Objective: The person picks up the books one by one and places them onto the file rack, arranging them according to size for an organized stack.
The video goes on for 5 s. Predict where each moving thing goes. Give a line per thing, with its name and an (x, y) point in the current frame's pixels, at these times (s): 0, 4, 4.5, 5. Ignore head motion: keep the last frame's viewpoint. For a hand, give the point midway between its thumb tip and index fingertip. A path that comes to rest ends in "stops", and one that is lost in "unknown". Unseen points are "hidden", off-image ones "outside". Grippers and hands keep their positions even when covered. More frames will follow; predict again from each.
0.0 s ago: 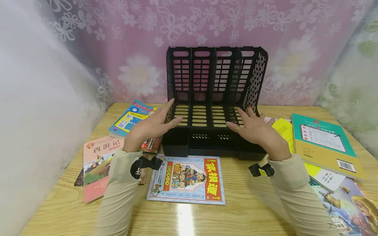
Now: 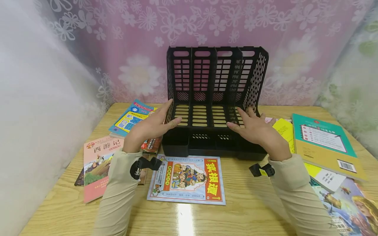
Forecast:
teal and ochre book: (324, 144) (317, 126) (314, 121) (311, 119)
left hand: (181, 109) (169, 140) stops
right hand: (237, 116) (327, 118) (327, 109) (326, 105)

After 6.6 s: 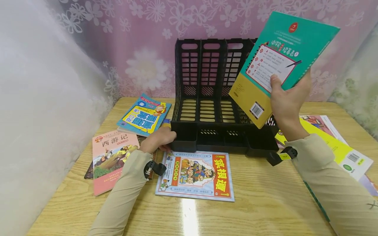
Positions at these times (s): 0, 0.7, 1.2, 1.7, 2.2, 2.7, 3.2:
teal and ochre book: (277, 68) (257, 69) (249, 70) (243, 72) (240, 79) stops
right hand: (285, 64) (263, 66) (256, 65) (252, 68) (248, 75) (248, 78) (247, 81)

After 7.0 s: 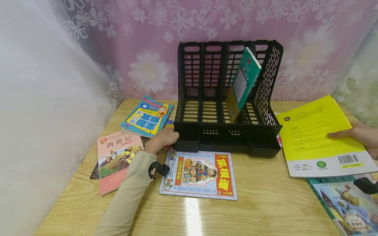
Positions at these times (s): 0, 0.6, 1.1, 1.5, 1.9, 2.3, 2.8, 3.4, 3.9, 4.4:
yellow book: (322, 138) (323, 126) (323, 113) (326, 98) (329, 87) (312, 80) (289, 72) (270, 73) (262, 72) (256, 67)

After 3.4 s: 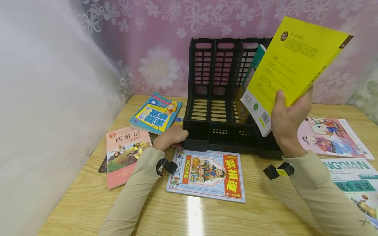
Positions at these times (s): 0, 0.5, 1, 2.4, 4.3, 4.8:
yellow book: (287, 71) (278, 70) (271, 66) (251, 80) (255, 82) (255, 82)
right hand: (288, 81) (279, 75) (272, 68) (259, 73) (311, 128) unknown

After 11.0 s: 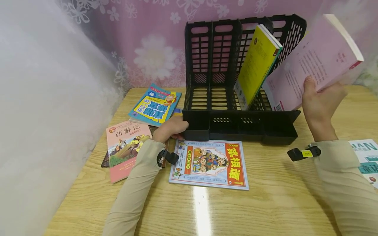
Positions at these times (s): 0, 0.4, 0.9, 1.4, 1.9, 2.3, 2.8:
pink book: (311, 66) (300, 71) (296, 72) (294, 73) (288, 72) (290, 70) (290, 69)
right hand: (315, 71) (306, 76) (300, 77) (294, 100) (288, 101) (292, 98) (291, 99)

